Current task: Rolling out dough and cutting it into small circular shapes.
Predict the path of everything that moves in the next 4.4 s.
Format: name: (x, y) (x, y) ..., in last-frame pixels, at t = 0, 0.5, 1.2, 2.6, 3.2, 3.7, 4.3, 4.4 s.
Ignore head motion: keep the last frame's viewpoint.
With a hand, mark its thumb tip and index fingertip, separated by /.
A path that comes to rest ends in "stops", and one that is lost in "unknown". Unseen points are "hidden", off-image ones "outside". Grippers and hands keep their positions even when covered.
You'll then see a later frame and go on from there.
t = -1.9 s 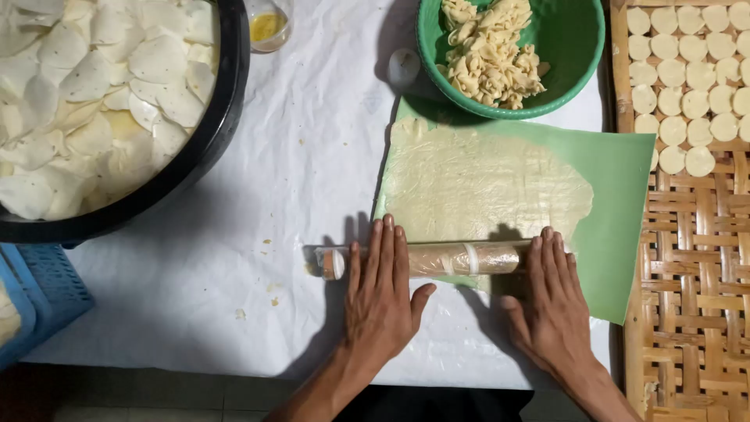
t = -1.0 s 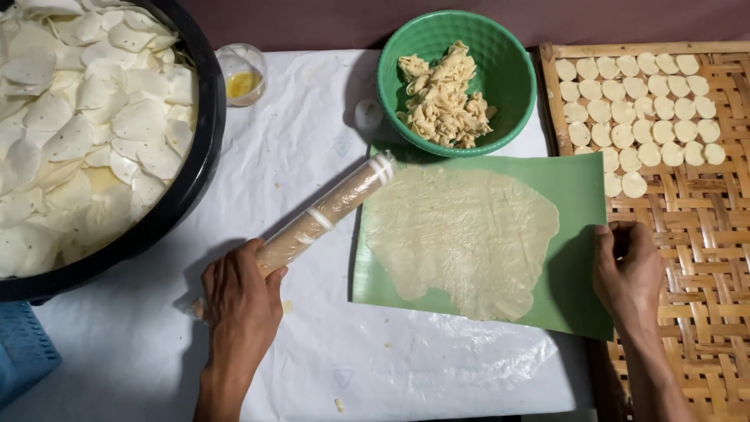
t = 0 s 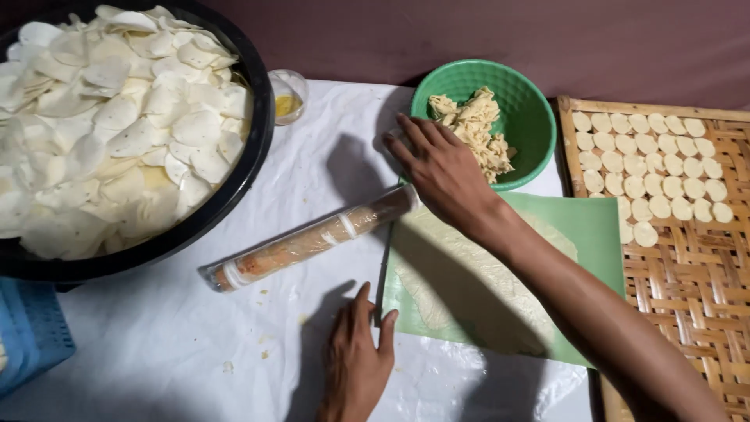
plastic-wrapped wooden rolling pin: (313, 240) (313, 240) (313, 240) (313, 240) (313, 240) (313, 240) (325, 199) (334, 190)
small round white plastic cutter: (395, 142) (384, 136) (448, 292) (437, 269) (429, 261) (435, 263) (472, 256) (473, 254)
left hand: (393, 316)/(368, 286) (395, 316)/(394, 293) (403, 313)/(395, 288) (404, 312)/(398, 293) (406, 311)/(399, 291) (398, 296)/(389, 278) (341, 204)/(319, 179) (355, 194)/(335, 166)
right hand: (409, 163)/(390, 130) (388, 150)/(392, 119) (443, 309)/(457, 285) (431, 284)/(449, 255) (422, 272)/(442, 246) (431, 272)/(448, 252) (471, 263)/(485, 253) (470, 261)/(485, 251)

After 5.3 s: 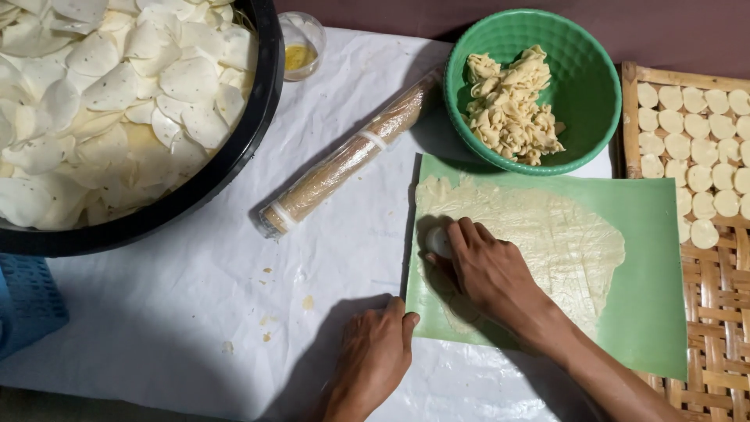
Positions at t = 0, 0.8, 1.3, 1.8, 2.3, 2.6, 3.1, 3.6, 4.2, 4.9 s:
small round white plastic cutter: (439, 240) (434, 240) (441, 207) (429, 202) (432, 203) (442, 238) (430, 241) (471, 198) (470, 197) (472, 238)
right hand: (433, 257)/(455, 236) (418, 249)/(448, 225) (432, 218)/(458, 192) (416, 207)/(445, 196) (421, 214)/(445, 197) (435, 254)/(458, 232) (417, 258)/(445, 233) (458, 209)/(485, 196) (458, 203)/(487, 197) (467, 252)/(489, 224)

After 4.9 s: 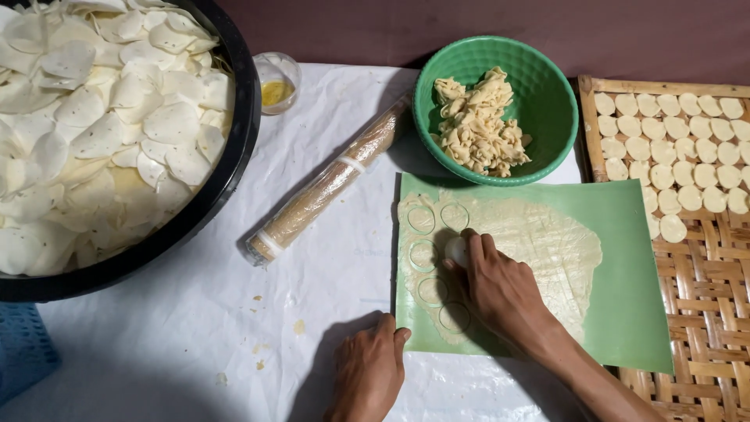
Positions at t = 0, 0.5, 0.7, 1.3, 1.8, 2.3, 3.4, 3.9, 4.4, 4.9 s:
small round white plastic cutter: (457, 250) (455, 248) (456, 251) (474, 256) (468, 283) (465, 283) (492, 307) (492, 309) (515, 284) (498, 274)
right hand: (453, 263)/(472, 234) (443, 257)/(472, 234) (445, 259)/(471, 238) (467, 267)/(488, 249) (460, 292)/(484, 265) (461, 295)/(483, 263) (483, 316)/(516, 298) (484, 320)/(511, 302) (517, 299)/(531, 271) (482, 282)/(516, 276)

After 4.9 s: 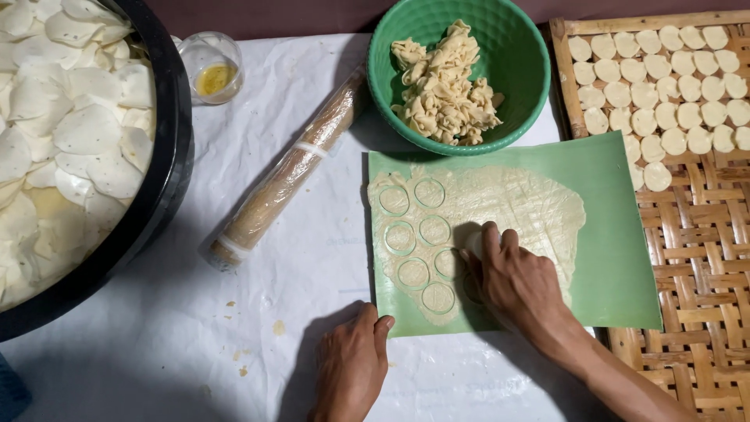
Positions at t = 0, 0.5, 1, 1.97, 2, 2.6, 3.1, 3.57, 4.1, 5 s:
green mat with rolled dough sheet: (509, 237) (509, 240) (510, 242) (500, 248) (501, 249) (500, 253) stops
small round white plastic cutter: (477, 244) (476, 250) (478, 250) (453, 222) (452, 223) (453, 227) (456, 196) (451, 199) (455, 199) (458, 234)
left hand: (384, 324)/(376, 333) (386, 324)/(378, 333) (387, 329)/(379, 336) (376, 308)/(364, 286) (377, 307)/(364, 286) (378, 309)/(364, 284) (377, 312)/(365, 286) stops
right hand: (461, 254)/(496, 243) (469, 265)/(492, 232) (466, 264)/(490, 241) (444, 234)/(467, 209) (444, 233)/(467, 206) (453, 241)/(465, 206) (462, 208)/(467, 179) (444, 205)/(465, 183) (446, 209)/(468, 187) (451, 244)/(471, 223)

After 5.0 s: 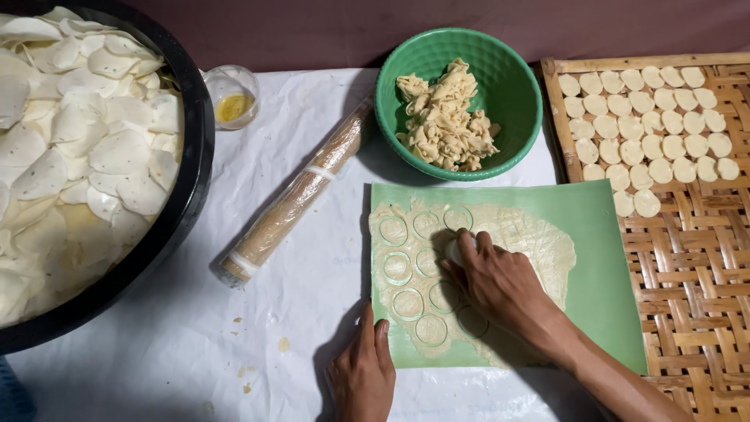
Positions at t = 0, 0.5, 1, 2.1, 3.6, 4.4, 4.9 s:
small round white plastic cutter: (457, 251) (495, 224) (486, 220) (498, 254) (497, 259) (500, 291) (501, 292)
right hand: (450, 261)/(469, 240) (488, 235)/(500, 206) (476, 225)/(503, 210) (489, 266)/(508, 245) (489, 267)/(509, 252) (489, 300)/(522, 278) (500, 304)/(518, 274)

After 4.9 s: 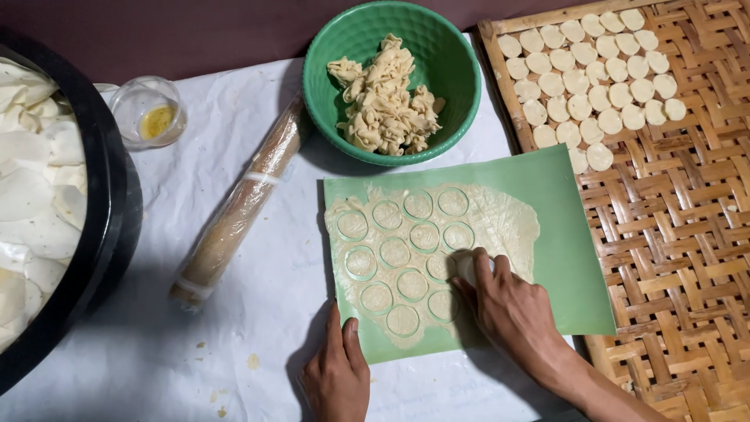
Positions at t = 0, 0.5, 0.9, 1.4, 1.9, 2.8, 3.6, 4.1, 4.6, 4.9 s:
green mat with rolled dough sheet: (463, 251) (462, 253) (448, 234) (448, 234) (445, 232) (447, 236) (439, 230) (441, 231) stops
small round white plastic cutter: (470, 268) (469, 270) (484, 293) (466, 294) (466, 291) (504, 286) (496, 275) (495, 277) (506, 249) (491, 247)
left hand: (350, 328)/(335, 307) (347, 327)/(345, 325) (341, 322)/(338, 320) stops
right hand: (471, 280)/(484, 248) (456, 283)/(478, 263) (476, 311)/(490, 271) (460, 305)/(480, 277) (462, 303)/(483, 270) (516, 299)/(522, 276) (491, 286)/(514, 254) (481, 285)/(515, 260) (507, 260)/(517, 229) (486, 256)/(508, 233)

